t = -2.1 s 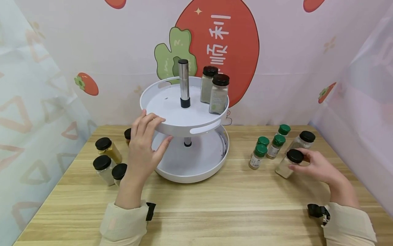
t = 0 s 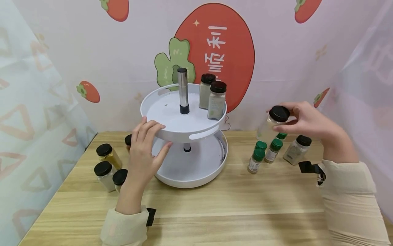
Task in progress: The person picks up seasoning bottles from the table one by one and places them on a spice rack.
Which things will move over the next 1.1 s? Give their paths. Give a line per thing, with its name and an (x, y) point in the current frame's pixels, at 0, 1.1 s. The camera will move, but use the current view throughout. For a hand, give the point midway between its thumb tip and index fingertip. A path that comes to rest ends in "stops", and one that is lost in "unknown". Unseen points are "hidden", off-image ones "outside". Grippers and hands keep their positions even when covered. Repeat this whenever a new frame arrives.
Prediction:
black-lidded jar of beige powder: (273, 123) (242, 100)
right hand: (270, 121) (238, 97)

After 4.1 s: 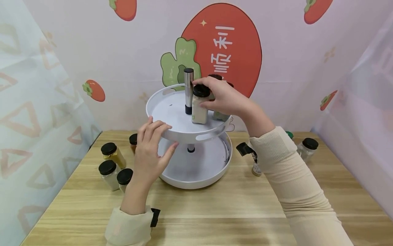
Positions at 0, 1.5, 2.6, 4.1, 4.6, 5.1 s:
right hand: (193, 95) (265, 126) (290, 137) (278, 150) stops

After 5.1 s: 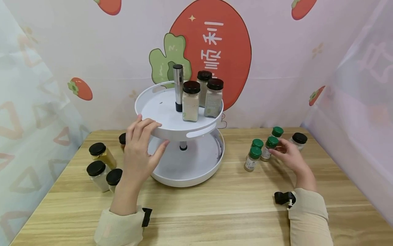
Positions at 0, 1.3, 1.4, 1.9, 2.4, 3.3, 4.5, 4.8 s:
small green-capped spice bottle: (269, 148) (272, 140) (273, 139) (276, 135) (267, 131) (249, 107) (215, 102) (215, 105)
right hand: (269, 145) (271, 137) (272, 137) (275, 133) (267, 130) (248, 104) (215, 98) (214, 101)

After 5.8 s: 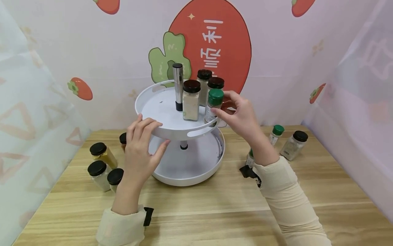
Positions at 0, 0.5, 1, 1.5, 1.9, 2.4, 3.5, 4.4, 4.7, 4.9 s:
right hand: (212, 103) (212, 102) (219, 102) (239, 107) (256, 115) (271, 131) (254, 156) stops

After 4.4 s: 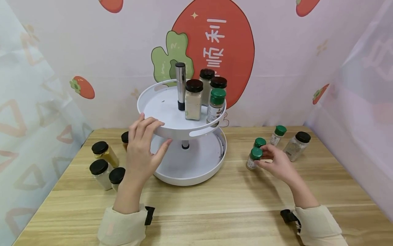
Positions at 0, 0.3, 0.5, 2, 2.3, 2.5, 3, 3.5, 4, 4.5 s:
small green-capped spice bottle: (254, 159) (253, 159) (254, 159) (252, 143) (251, 137) (250, 132) (242, 113) (224, 104) (212, 103) (205, 111)
right hand: (254, 157) (253, 157) (253, 156) (254, 141) (253, 135) (252, 130) (245, 111) (228, 98) (214, 98) (205, 108)

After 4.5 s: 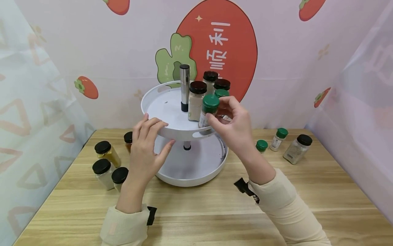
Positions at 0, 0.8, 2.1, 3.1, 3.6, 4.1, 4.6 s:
right hand: (208, 110) (206, 113) (236, 123) (261, 128) (260, 136) (257, 143) (256, 146)

